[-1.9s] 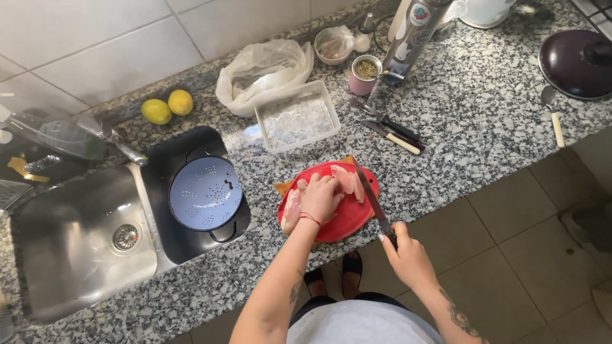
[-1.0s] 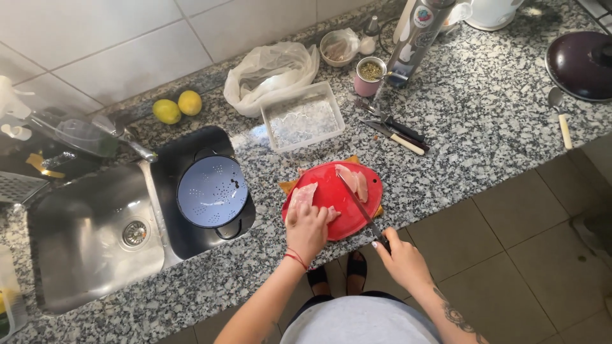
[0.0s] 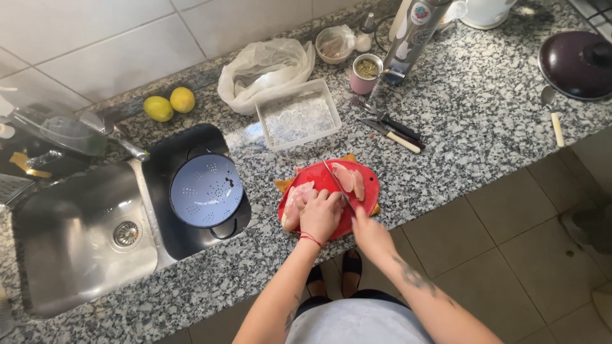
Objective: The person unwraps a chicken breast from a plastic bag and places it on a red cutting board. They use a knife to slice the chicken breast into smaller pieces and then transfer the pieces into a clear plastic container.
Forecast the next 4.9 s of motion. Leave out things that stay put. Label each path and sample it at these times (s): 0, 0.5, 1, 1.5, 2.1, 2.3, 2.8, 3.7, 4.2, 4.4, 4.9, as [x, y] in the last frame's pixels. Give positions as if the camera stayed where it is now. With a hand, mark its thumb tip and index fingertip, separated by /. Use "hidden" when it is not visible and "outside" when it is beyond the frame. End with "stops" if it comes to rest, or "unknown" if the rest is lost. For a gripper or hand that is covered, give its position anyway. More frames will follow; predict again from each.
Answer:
large kitchen knife with black handle: [348, 203] [353, 206] [353, 212] [350, 206] [349, 204] [339, 194] [350, 211] [348, 207] [350, 202] [346, 210] [348, 211]
right hand: [353, 221]/[358, 215] [360, 229]/[367, 220] [360, 235]/[366, 228] [356, 230]/[362, 221] [353, 224]/[359, 218] [346, 213]/[351, 205] [357, 233]/[364, 227] [353, 227]/[360, 222] [354, 222]/[361, 215] [352, 231]/[359, 225] [356, 235]/[363, 227]

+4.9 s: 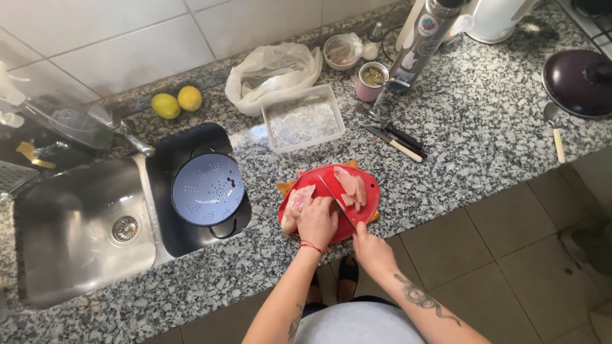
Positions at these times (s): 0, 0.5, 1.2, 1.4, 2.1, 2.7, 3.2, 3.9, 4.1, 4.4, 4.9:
large kitchen knife with black handle: [347, 215] [339, 208] [342, 215] [343, 216] [339, 196] [372, 207] [384, 209] [386, 214] [379, 215] [371, 219] [367, 221]
left hand: [336, 214]/[333, 203] [334, 215]/[333, 207] [330, 214]/[330, 211] [331, 214]/[331, 209] [340, 215]/[340, 209] [343, 212]/[352, 193] [366, 207]/[363, 189] [355, 207]/[356, 201] [334, 216]/[337, 192] [348, 216]/[331, 186] [347, 215]/[348, 193]
right hand: [354, 239]/[361, 232] [347, 230]/[353, 224] [349, 239]/[357, 233] [348, 239]/[355, 234] [344, 215]/[349, 212] [379, 231]/[385, 227] [391, 237]/[399, 236] [397, 241]/[402, 236] [395, 240]/[399, 233] [384, 236]/[386, 240] [375, 231]/[369, 229]

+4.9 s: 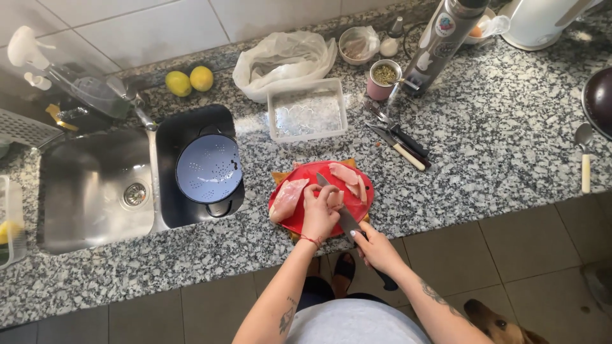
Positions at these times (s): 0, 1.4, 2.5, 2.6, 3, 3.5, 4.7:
large kitchen knife with black handle: [348, 223] [376, 137] [350, 217] [349, 217] [336, 201] [340, 212] [326, 193]
bunch of small raw chicken pieces: [333, 199] [322, 107] stops
long raw chicken strip: [342, 172] [348, 174] [334, 198] [333, 198] [331, 199] [331, 199] [327, 204]
left hand: [332, 213]/[336, 191] [333, 177]/[346, 165] [328, 210]/[330, 198] [331, 199]/[332, 198] [328, 205]/[330, 193] [326, 207]/[328, 195] [322, 211]/[323, 199]
right hand: [354, 233]/[350, 230] [375, 162]/[383, 159] [365, 248]/[365, 234] [362, 246]/[365, 237] [341, 227]/[347, 220] [346, 242]/[353, 233] [330, 217]/[337, 209]

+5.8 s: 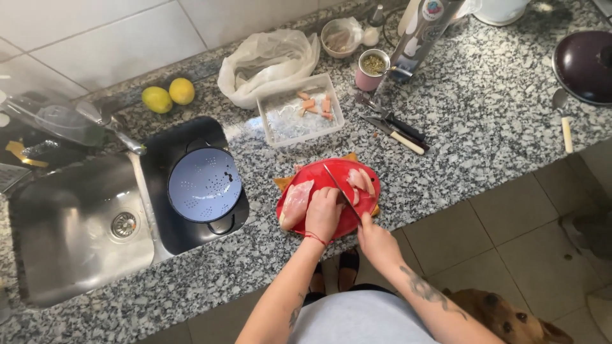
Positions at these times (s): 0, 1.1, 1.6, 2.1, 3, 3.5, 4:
right hand: [359, 230]/[364, 221] [360, 219]/[366, 211] [350, 221]/[355, 206] [355, 229]/[360, 219] [352, 227]/[357, 220] [358, 225]/[363, 215] [350, 229]/[357, 220]

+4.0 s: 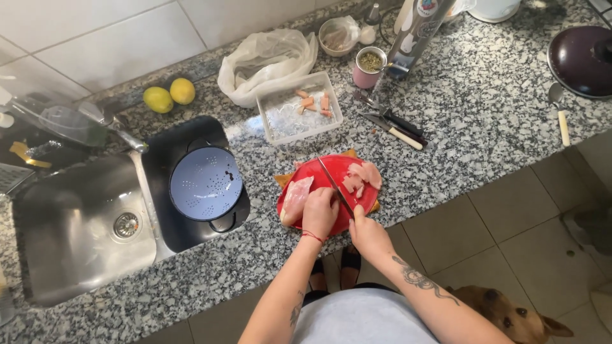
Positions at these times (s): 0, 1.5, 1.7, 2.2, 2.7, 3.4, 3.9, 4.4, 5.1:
large kitchen knife with black handle: [342, 198] [351, 203] [348, 184] [393, 185] [362, 224] [355, 216] [339, 196] [346, 207] [353, 191]
short raw chicken strip: [358, 171] [358, 171] [358, 171] [362, 165] [318, 157] [336, 201] stops
left hand: [337, 201]/[335, 195] [337, 192]/[335, 185] [340, 193]/[338, 185] [363, 169]/[363, 163] [324, 152]/[323, 156] [335, 205]/[332, 201] [334, 204]/[336, 198] stops
right hand: [350, 223]/[357, 215] [358, 228]/[364, 221] [352, 205]/[359, 198] [395, 210]/[400, 209] [378, 245]/[381, 243] [368, 240]/[370, 231] [350, 222]/[352, 211] [355, 232]/[360, 224] [361, 214]/[367, 207]

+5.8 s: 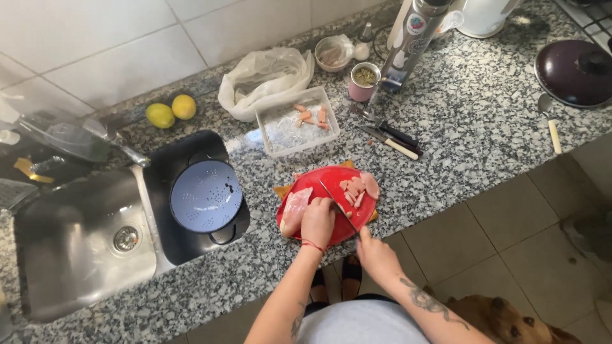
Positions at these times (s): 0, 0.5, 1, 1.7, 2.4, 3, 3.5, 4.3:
large kitchen knife with black handle: [348, 218] [343, 214] [336, 198] [356, 203] [369, 233] [371, 233] [359, 216] [340, 211]
wide raw chicken strip: [370, 185] [370, 185] [370, 185] [370, 185] [378, 187] [366, 181] [331, 212] [333, 214]
left hand: [332, 211]/[331, 205] [332, 212]/[330, 205] [335, 209]/[333, 202] [329, 216]/[325, 214] [376, 194]/[387, 189] [369, 175]/[370, 179] [326, 212]/[330, 201] [334, 220]/[334, 210]
right hand: [358, 245]/[363, 234] [351, 239]/[358, 233] [343, 219]/[350, 212] [363, 226]/[370, 218] [376, 254]/[381, 250] [378, 255]/[381, 247] [371, 244]/[376, 236] [354, 236]/[355, 223]

